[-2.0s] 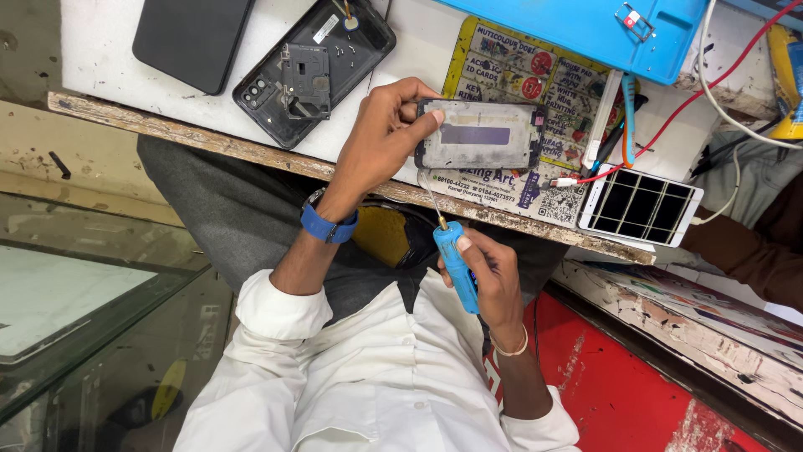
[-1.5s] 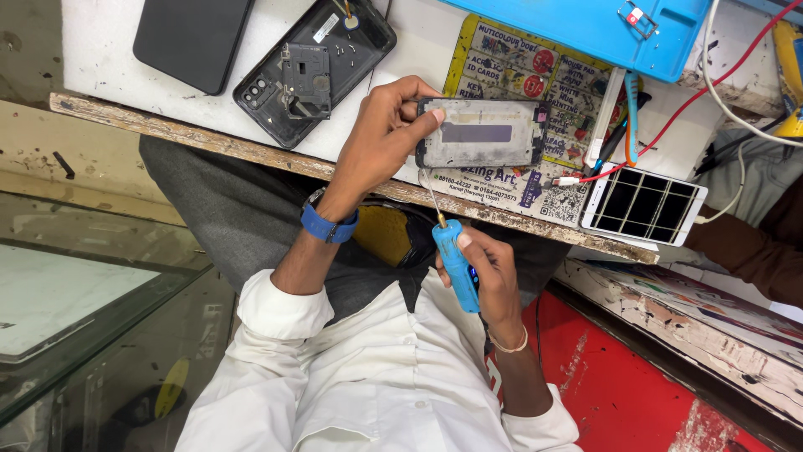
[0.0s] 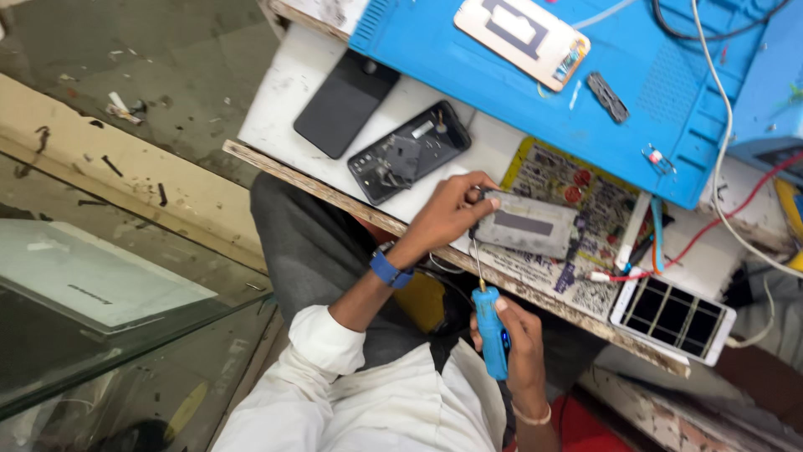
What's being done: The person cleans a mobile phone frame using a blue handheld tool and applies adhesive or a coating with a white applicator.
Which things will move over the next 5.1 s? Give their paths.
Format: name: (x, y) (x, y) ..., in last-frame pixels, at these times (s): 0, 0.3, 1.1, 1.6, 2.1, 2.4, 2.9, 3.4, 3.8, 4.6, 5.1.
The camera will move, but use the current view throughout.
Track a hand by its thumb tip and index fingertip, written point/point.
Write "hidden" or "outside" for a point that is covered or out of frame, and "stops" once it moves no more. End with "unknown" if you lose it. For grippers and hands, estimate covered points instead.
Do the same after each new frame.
grey phone frame: (527, 226) (529, 227) (543, 230) (553, 232) (536, 229) (539, 228) (525, 214) stops
blue rotary glue remover tool: (491, 331) (491, 334) (484, 377) (572, 364) (571, 302) (548, 294) (627, 329) (628, 334) (628, 336) (624, 347) (622, 344)
left hand: (497, 202)/(494, 196) (501, 200)/(504, 192) (593, 277)/(582, 267) (523, 207)/(528, 195) (510, 221)/(507, 202) (511, 220)/(508, 202) (501, 203)/(501, 185) (513, 204)/(510, 164) (510, 202)/(505, 158) stops
right hand: (502, 300)/(473, 305) (502, 306)/(476, 307) (482, 352)/(465, 357) (587, 350)/(556, 330) (564, 287)/(581, 278) (544, 280)/(559, 271) (620, 313)/(626, 300) (614, 322)/(628, 305) (613, 324)/(624, 307) (610, 334)/(621, 317) (609, 331)/(619, 312)

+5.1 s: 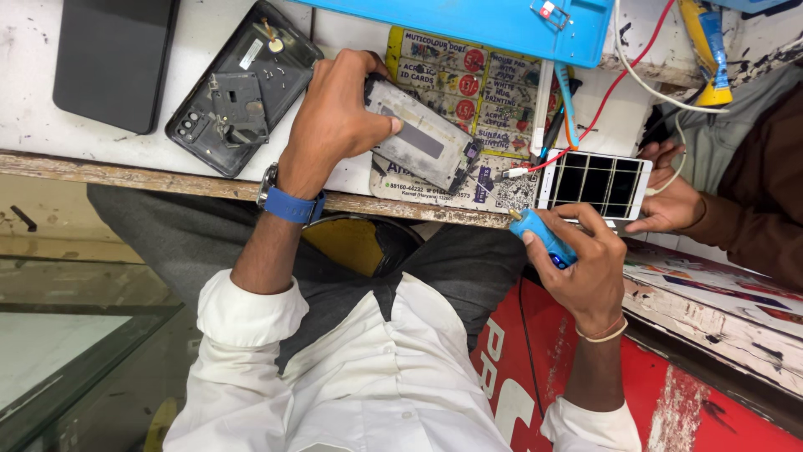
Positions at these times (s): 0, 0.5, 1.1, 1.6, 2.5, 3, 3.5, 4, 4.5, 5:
grey phone frame: (420, 136) (419, 133) (406, 116) stops
blue rotary glue remover tool: (545, 240) (546, 237) (556, 221) (551, 214) (536, 228) (491, 263) (451, 308) (449, 325) (459, 306) (771, 106)
left hand: (394, 120)/(372, 69) (394, 115)/(374, 62) (452, 164)/(436, 107) (452, 184)/(457, 143) (450, 189)/(459, 143) (458, 209)/(465, 192) (417, 229)/(425, 244) (416, 238)/(419, 250) (450, 242)/(472, 252) (422, 269)/(425, 259)
right hand: (530, 231)/(536, 208) (530, 229)/(536, 206) (541, 210)/(551, 189) (536, 205)/(546, 186) (521, 220)/(528, 201) (496, 255)/(484, 234) (438, 305)/(434, 298) (441, 322)/(433, 319) (454, 297)/(443, 248) (777, 79)/(775, 64)

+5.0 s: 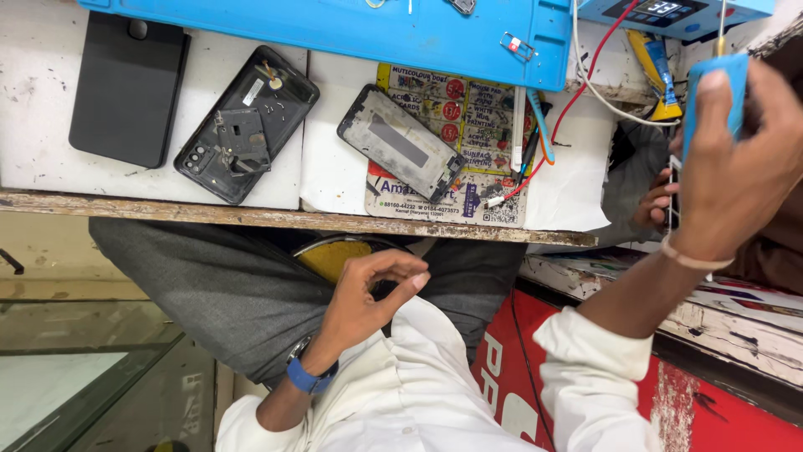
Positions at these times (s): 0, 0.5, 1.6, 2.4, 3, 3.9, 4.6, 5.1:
blue rotary glue remover tool: (713, 110) (763, 70) (768, 62) (679, 149) (439, 290) (418, 303) (457, 300) (507, 255)
left hand: (422, 277)/(423, 268) (401, 280)/(404, 271) (390, 277)/(393, 270) (409, 259)/(420, 255) (408, 201)/(435, 193) (384, 204)/(412, 196) (278, 182)/(297, 169) (457, 254)/(462, 219)
right hand: (713, 88)/(711, 76) (780, 28)/(738, 80) (770, 48)/(758, 64) (693, 140)/(674, 130) (431, 280)/(430, 254) (410, 290)/(410, 275) (454, 288)/(452, 263) (517, 231)/(500, 213)

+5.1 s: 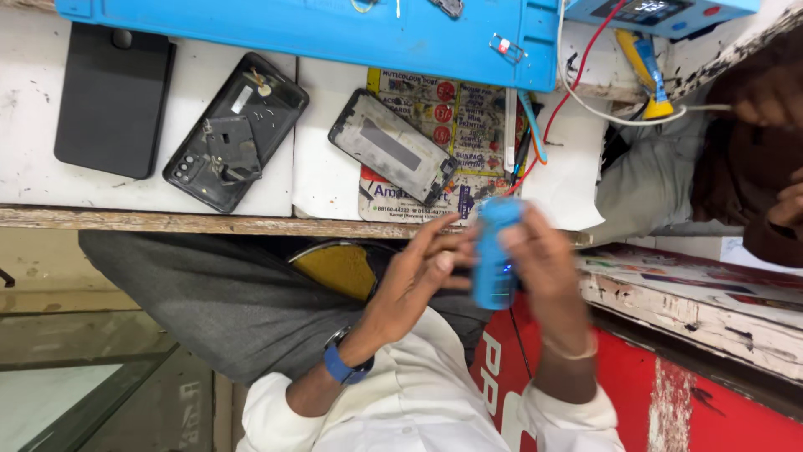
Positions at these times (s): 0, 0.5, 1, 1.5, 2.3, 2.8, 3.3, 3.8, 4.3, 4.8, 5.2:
blue rotary glue remover tool: (497, 252) (407, 274) (407, 288) (397, 299) (350, 330) (353, 341) (346, 336) (349, 335) (349, 333) (339, 337) (392, 314)
white utility knife applicator: (509, 131) (509, 131) (501, 138) (497, 161) (403, 227) (398, 227) (405, 229) (407, 231) (408, 228) (458, 205) (540, 137)
left hand: (447, 253)/(452, 217) (426, 272)/(419, 263) (427, 273)/(420, 264) (418, 274)/(414, 268) (365, 303)/(364, 293) (363, 310)/(364, 298) (352, 308)/(356, 293) (366, 307)/(348, 298) (368, 313)/(346, 298) (353, 315)/(340, 302) (396, 284)/(402, 273)
right hand: (507, 228)/(489, 210) (529, 134)/(534, 116) (506, 142)/(505, 121) (500, 161)/(500, 145) (390, 234)/(368, 218) (381, 230)/(363, 218) (386, 231)/(371, 215) (383, 236)/(365, 223) (385, 232)/(369, 220) (438, 200)/(430, 185) (516, 162)/(511, 153)

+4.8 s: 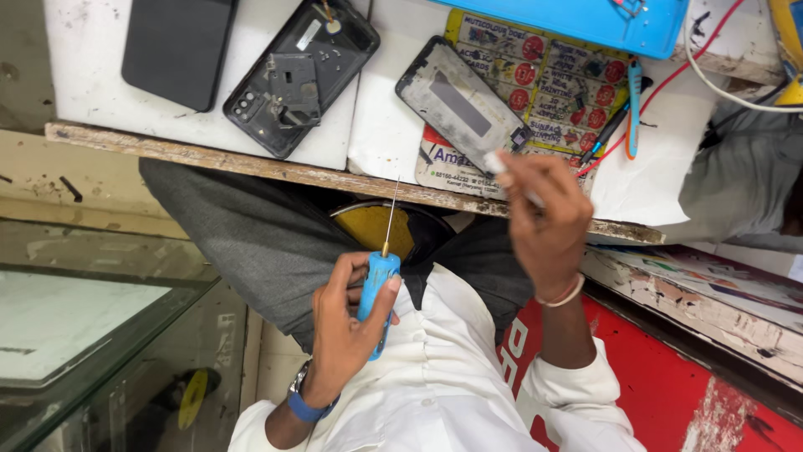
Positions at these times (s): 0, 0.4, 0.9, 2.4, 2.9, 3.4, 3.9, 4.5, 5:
blue rotary glue remover tool: (378, 301) (438, 288) (509, 283) (588, 224) stops
white utility knife applicator: (517, 181) (629, 116) (630, 106) stops
left hand: (396, 281)/(382, 265) (449, 258)/(454, 246) (502, 253)/(496, 253) (501, 180)/(506, 146) stops
right hand: (507, 172)/(502, 155) (609, 141)/(607, 130) (518, 223)/(503, 239) (572, 211)/(577, 197) (575, 217)/(584, 198) (578, 221)/(585, 201) (574, 227)/(581, 206) (576, 221)/(580, 202) (576, 221)/(578, 203)

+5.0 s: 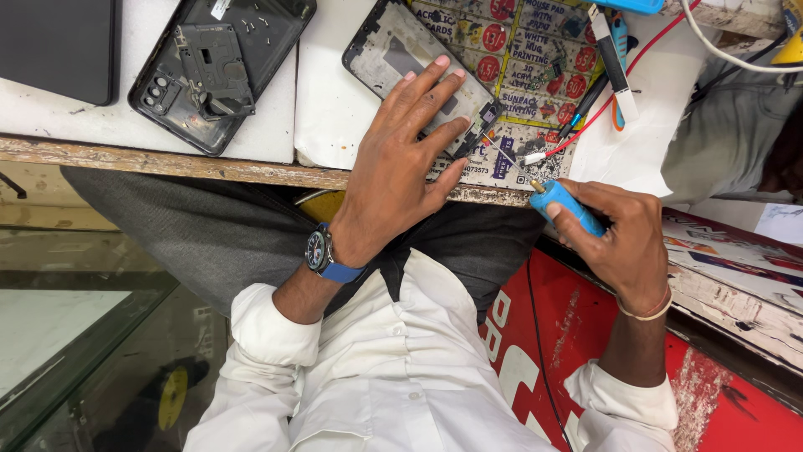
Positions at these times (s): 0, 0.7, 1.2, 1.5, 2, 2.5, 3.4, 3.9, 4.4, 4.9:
grey phone frame: (422, 77) (421, 76) (422, 77) (423, 76) (431, 90) (431, 119) (435, 114) (464, 123) (471, 123) (462, 114)
blue rotary glue remover tool: (568, 212) (569, 212) (570, 212) (572, 210) (552, 200) (465, 157) (473, 157) (638, 165) (629, 159) (629, 159)
white utility knife applicator: (614, 64) (614, 64) (614, 64) (614, 64) (614, 64) (614, 64) (614, 64) (614, 64) (626, 84) (525, 193)
left hand: (465, 163)/(468, 125) (463, 163)/(467, 125) (465, 164)/(467, 124) (466, 163)/(468, 125) (415, 138)/(421, 38) (395, 152)/(377, 65) (396, 141)/(379, 64) (424, 164)/(433, 68) (442, 158)/(422, 80) (463, 197)/(465, 175)
right hand: (554, 205)/(555, 183) (554, 206)/(555, 183) (555, 209)/(557, 183) (555, 207)/(557, 184) (540, 193)/(544, 168) (467, 164)/(474, 129) (469, 171)/(473, 132) (610, 174)/(638, 143) (653, 120)/(667, 97) (562, 190)/(578, 182)

